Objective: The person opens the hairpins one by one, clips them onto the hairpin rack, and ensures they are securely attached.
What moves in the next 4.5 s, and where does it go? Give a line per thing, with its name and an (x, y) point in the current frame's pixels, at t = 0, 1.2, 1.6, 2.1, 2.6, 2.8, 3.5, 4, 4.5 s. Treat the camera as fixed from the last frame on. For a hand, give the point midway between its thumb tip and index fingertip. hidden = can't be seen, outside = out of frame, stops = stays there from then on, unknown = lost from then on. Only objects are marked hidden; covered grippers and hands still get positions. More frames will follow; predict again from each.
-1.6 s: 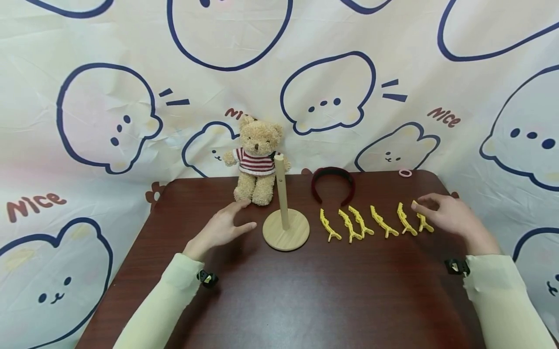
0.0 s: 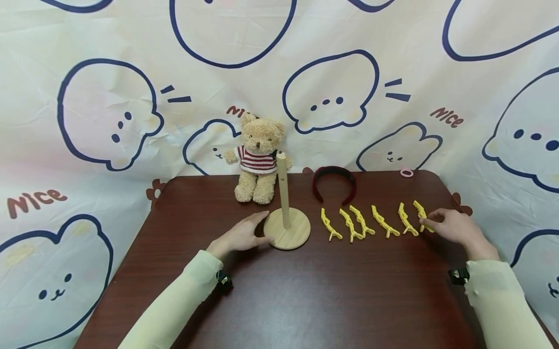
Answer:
yellow hair clip: (422, 215) (423, 216) (423, 217) (424, 213) (422, 209) (418, 207) (391, 199) (368, 203) (348, 209)
right hand: (420, 220) (421, 233) (424, 235) (428, 228) (425, 220) (421, 217) (398, 211) (377, 215) (356, 219)

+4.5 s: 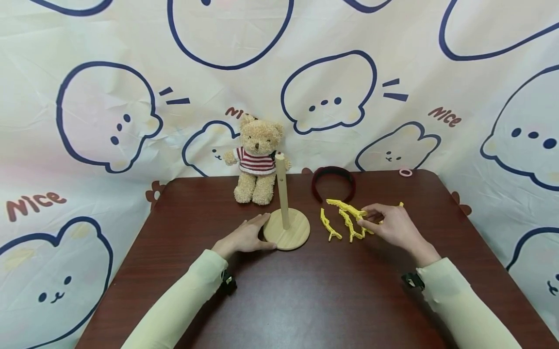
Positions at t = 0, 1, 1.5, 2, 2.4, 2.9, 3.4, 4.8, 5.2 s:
yellow hair clip: (347, 208) (320, 222) (308, 223) (298, 225) (294, 223) stops
right hand: (355, 219) (329, 231) (318, 231) (307, 230) (301, 228) (299, 226) (298, 226) (313, 221) (329, 220)

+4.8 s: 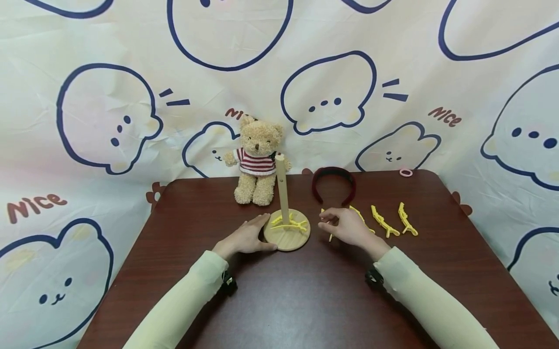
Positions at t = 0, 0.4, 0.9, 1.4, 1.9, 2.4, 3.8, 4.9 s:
right hand: (314, 221) (330, 220) (354, 219) (376, 217) (394, 219) (402, 224) (406, 231) (408, 230)

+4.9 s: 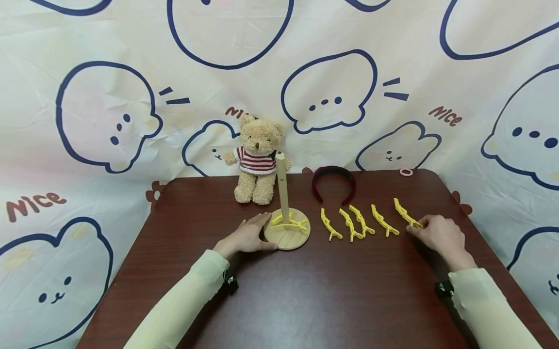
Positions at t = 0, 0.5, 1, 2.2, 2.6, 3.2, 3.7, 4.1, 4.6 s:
yellow hair clip: (406, 214) (392, 211) (369, 214) (329, 223) (322, 221) (308, 220) (299, 219) (292, 219) (289, 218)
right hand: (408, 229) (396, 224) (376, 224) (335, 230) (329, 227) (317, 225) (309, 223) (302, 221) (299, 220)

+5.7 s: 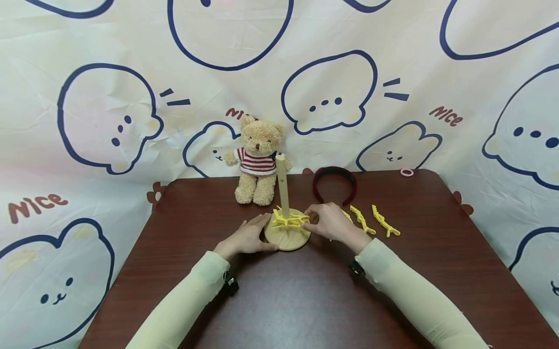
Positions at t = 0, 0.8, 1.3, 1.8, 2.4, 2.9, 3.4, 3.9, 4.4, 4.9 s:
yellow hair clip: (383, 221) (383, 221) (383, 221) (383, 221) (383, 221) (381, 220) (381, 221) (383, 218) (376, 212) (356, 213)
right hand: (298, 222) (321, 218) (346, 220) (367, 224) (382, 226) (384, 235) (387, 237) (389, 231) (383, 224) (367, 223)

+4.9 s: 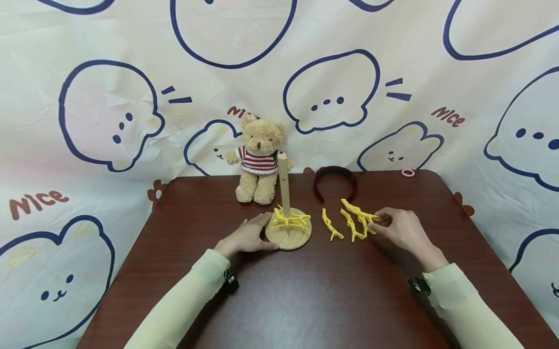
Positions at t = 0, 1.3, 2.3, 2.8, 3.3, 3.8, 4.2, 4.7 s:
yellow hair clip: (360, 212) (324, 215) (300, 210) (291, 209) stops
right hand: (368, 223) (330, 224) (308, 215) (301, 214) (299, 212) (299, 213) (302, 213) (321, 215)

